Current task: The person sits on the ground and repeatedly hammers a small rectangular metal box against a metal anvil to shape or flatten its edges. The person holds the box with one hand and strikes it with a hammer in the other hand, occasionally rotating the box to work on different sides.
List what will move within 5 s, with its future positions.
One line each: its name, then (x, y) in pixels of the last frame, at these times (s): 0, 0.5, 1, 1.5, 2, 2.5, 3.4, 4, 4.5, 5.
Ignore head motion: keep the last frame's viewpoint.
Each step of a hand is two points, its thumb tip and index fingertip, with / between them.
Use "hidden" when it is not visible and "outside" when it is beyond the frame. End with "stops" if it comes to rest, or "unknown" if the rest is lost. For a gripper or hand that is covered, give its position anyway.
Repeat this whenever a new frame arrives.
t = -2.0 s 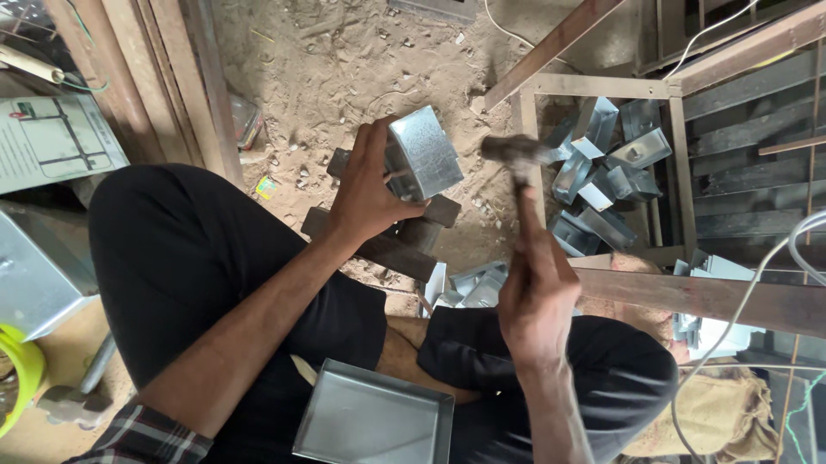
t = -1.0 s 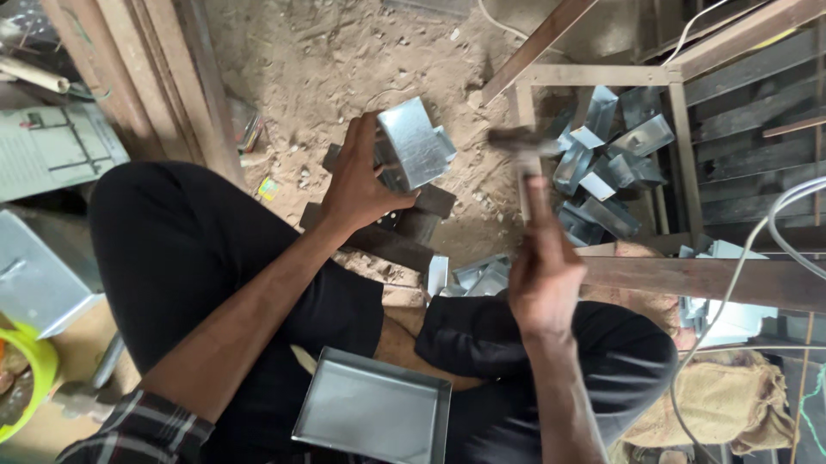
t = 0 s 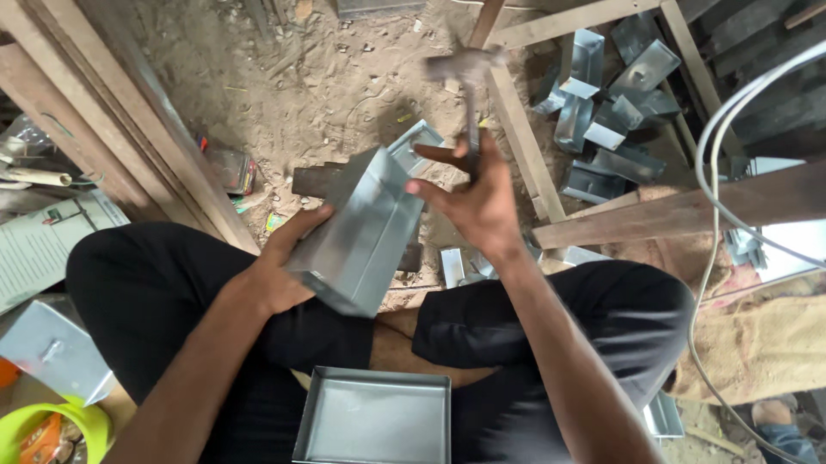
deep rectangular sheet-metal box: (361, 235) (333, 228) (327, 220) (326, 220) (327, 217) (322, 220) (379, 263) (373, 211) (374, 215) (372, 217)
ball-peen hammer: (471, 119) (434, 164) (429, 211) (396, 228) (400, 224) (455, 163) (467, 162) (460, 227) (423, 222) (449, 207)
left hand: (320, 216)/(350, 223) (312, 280)/(285, 186) (325, 267)/(310, 175) (320, 268)/(311, 175) (312, 265)/(318, 172) (326, 266)/(279, 177) (330, 233)/(374, 209) (372, 254)/(364, 168) stops
right hand: (415, 177)/(453, 153) (391, 198)/(416, 178) (427, 210)/(432, 200) (389, 239)/(402, 227) (399, 231)/(403, 220) (439, 175)/(447, 181) (429, 197)/(448, 179) (464, 243)/(457, 244) (424, 253)/(425, 248) (446, 243)/(453, 240)

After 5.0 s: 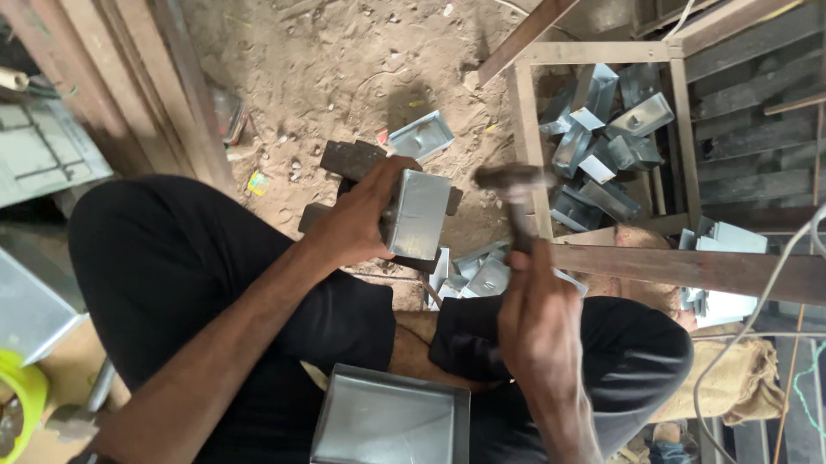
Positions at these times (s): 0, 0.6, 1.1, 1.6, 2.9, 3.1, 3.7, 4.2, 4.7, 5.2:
deep rectangular sheet-metal box: (416, 215) (439, 225) (454, 187) (421, 167) (413, 129) (414, 132) (414, 131) (430, 189) (451, 183) (426, 142)
ball-peen hammer: (520, 229) (548, 271) (527, 285) (526, 281) (500, 225) (567, 221) (512, 243) (534, 170) (545, 207) (529, 164)
left hand: (413, 251)/(415, 165) (419, 246)/(441, 176) (434, 205)/(470, 205) (382, 130)/(425, 141) (377, 139)/(362, 78) (374, 146)/(364, 92) (374, 141)/(367, 96) (394, 167)/(398, 158) (380, 166)/(371, 132) (391, 191)/(421, 86)
right hand: (512, 266)/(514, 262) (557, 273)/(531, 291) (536, 270)/(520, 286) (541, 261)/(516, 282) (489, 243)/(489, 226) (547, 244)/(531, 238) (512, 253)/(491, 258) (480, 193)/(516, 171) (523, 181)/(521, 183) (510, 177)/(524, 159)

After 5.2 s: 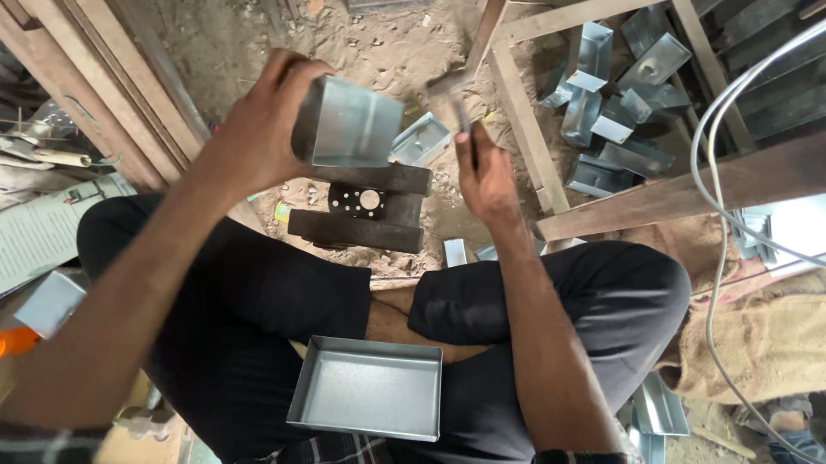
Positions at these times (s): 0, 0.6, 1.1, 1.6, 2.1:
deep rectangular sheet-metal box: (348, 124) (357, 137) (363, 140) (333, 140) (347, 207)
ball-peen hammer: (463, 125) (388, 173) (403, 198) (438, 146) (434, 189)
left hand: (332, 175)/(325, 76) (325, 160)/(365, 96) (329, 163)/(376, 99) (310, 185)/(313, 84) (311, 195)/(324, 129)
right hand: (445, 141)/(461, 123) (392, 182)/(402, 173) (399, 199)/(402, 181) (436, 161)/(442, 161) (403, 193)/(408, 186)

